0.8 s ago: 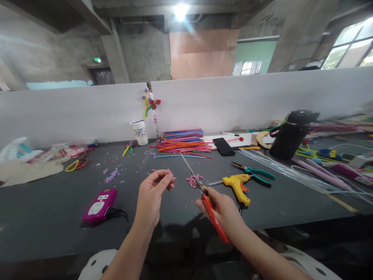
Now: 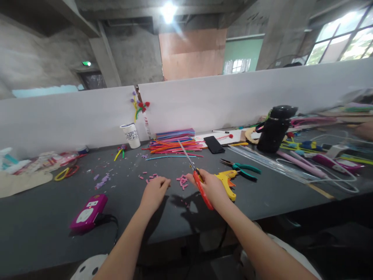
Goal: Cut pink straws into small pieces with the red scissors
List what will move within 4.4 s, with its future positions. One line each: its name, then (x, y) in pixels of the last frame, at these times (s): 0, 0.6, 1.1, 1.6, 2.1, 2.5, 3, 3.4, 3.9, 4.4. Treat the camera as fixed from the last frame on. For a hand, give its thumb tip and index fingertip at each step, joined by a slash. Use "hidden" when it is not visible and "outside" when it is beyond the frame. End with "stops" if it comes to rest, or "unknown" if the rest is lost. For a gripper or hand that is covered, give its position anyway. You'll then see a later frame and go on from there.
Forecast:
red-handled scissors: (196, 173) (201, 172) (195, 173) (193, 176) (191, 181) (193, 183) (195, 181) (188, 195) (185, 201) (185, 201)
short pink straw piece: hidden hidden (159, 179) (171, 184) (185, 197) (186, 197) (185, 195) (158, 177) stops
left hand: (169, 181)/(171, 186) (219, 253)/(217, 214) (159, 184)/(160, 186) (171, 182)/(172, 186) (185, 195)/(185, 198) (188, 197)/(188, 199) (187, 195)/(186, 199) (160, 180)/(160, 180) stops
right hand: (191, 176)/(196, 181) (196, 177)/(200, 183) (192, 180)/(196, 185) (188, 181)/(191, 190) (183, 189)/(185, 192) (184, 190)/(186, 193) (185, 187)/(187, 189) (182, 207)/(190, 201) stops

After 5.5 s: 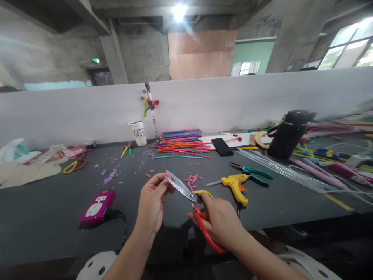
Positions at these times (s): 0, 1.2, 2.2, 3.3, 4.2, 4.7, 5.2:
red-handled scissors: (194, 202) (193, 201) (193, 201) (199, 187) (197, 195) (196, 200) (194, 200)
short pink straw piece: (167, 177) (167, 176) (166, 175) (195, 199) (176, 179) (169, 176) (168, 176)
left hand: (170, 179)/(172, 179) (169, 179)/(171, 177) (167, 178)/(169, 177) (196, 203)/(197, 201) (178, 184)/(178, 184) (170, 180)/(169, 180) (169, 180)/(170, 179)
right hand: (193, 211)/(199, 206) (190, 209)/(201, 202) (189, 209)/(201, 203) (199, 199)/(201, 199) unknown

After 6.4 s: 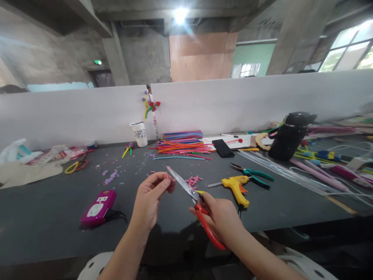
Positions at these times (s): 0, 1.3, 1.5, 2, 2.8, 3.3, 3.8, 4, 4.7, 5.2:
red-handled scissors: (196, 200) (198, 196) (195, 199) (194, 200) (195, 200) (208, 184) (203, 185) (201, 186) (195, 202) (194, 202)
short pink straw piece: (170, 176) (173, 179) (169, 177) (167, 176) (170, 180) (198, 200) (198, 201) (183, 185) (169, 176) (168, 177)
left hand: (170, 180)/(171, 179) (179, 183)/(180, 185) (171, 180)/(173, 179) (169, 179)/(170, 179) (168, 178)/(169, 178) (200, 204)/(202, 206) (201, 203)/(200, 204) (186, 189)/(186, 191) (170, 180)/(172, 181) (169, 179)/(171, 180)
right hand: (192, 207)/(202, 207) (194, 205)/(201, 202) (193, 210)/(200, 202) (190, 208)/(200, 204) (191, 206)/(201, 206) (198, 195)/(199, 197) (197, 194)/(201, 199) (195, 200)/(203, 201) (193, 210)/(201, 205) (191, 210)/(202, 206)

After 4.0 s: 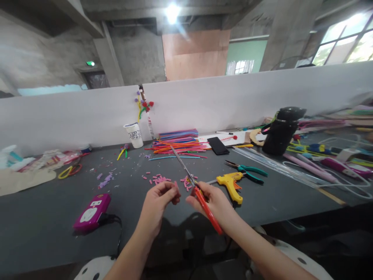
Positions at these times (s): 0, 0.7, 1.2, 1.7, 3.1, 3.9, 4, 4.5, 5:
red-handled scissors: (194, 185) (188, 201) (188, 202) (187, 202) (197, 183) (189, 202) (189, 202) (189, 202) (192, 199)
short pink straw piece: (175, 185) (160, 177) (159, 178) (158, 177) (187, 196) (161, 178) stops
left hand: (178, 189)/(178, 191) (161, 181)/(163, 182) (160, 180)/(162, 181) (160, 181)/(161, 180) (187, 198)/(187, 199) (162, 183)/(163, 184) stops
right hand: (188, 200)/(196, 200) (187, 209)/(194, 205) (184, 210)/(196, 205) (185, 210)/(196, 206) (189, 197)/(193, 198) (189, 209)/(196, 204) (190, 209)/(196, 204) (186, 210)/(197, 206) (188, 206)/(198, 206)

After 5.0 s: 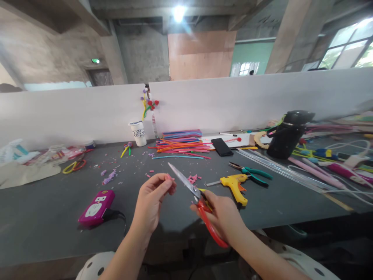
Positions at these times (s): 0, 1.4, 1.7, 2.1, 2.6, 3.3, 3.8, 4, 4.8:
red-handled scissors: (198, 198) (207, 177) (206, 177) (202, 182) (203, 183) (207, 178) (208, 173) (204, 177) (199, 177)
short pink straw piece: (170, 178) (196, 189) (193, 190) (195, 197) (192, 193) (184, 189) hidden hidden hidden
short pink straw piece: hidden hidden hidden hidden hidden hidden hidden (160, 177) (186, 191)
left hand: (171, 181)/(171, 182) (194, 196)/(195, 200) (193, 194)/(194, 200) (195, 199)/(196, 201) (193, 194)/(193, 197) (184, 191)/(185, 195) (163, 178)/(167, 178) (160, 177)/(161, 181) (186, 188)/(184, 193)
right hand: (193, 205)/(203, 206) (199, 190)/(198, 188) (198, 188)/(199, 189) (194, 193)/(195, 193) (194, 193)/(195, 193) (199, 184)/(206, 190) (201, 178)/(206, 187) (201, 182)/(208, 186) (194, 185)/(195, 190)

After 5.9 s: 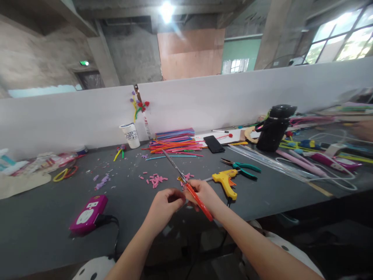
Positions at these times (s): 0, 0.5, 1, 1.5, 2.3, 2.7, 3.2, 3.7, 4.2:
red-handled scissors: (186, 183) (184, 198) (183, 198) (183, 198) (182, 198) (197, 179) (192, 183) (185, 198) (182, 199)
short pink straw piece: (185, 196) (158, 177) (154, 175) (154, 176) (154, 176) (183, 193) (187, 196) (156, 176) (153, 175)
left hand: (183, 200)/(185, 199) (159, 181)/(159, 181) (156, 181)/(157, 181) (156, 180)/(157, 179) (155, 180)/(157, 178) (184, 196)/(185, 199) (188, 198)/(188, 199) (157, 181)/(158, 180) (155, 182)/(156, 179)
right hand: (183, 193)/(187, 194) (182, 206)/(188, 202) (180, 207)/(189, 200) (180, 205)/(190, 200) (180, 204)/(191, 204) (186, 189)/(188, 193) (186, 194)/(189, 196) (183, 209)/(190, 201) (179, 206)/(188, 201)

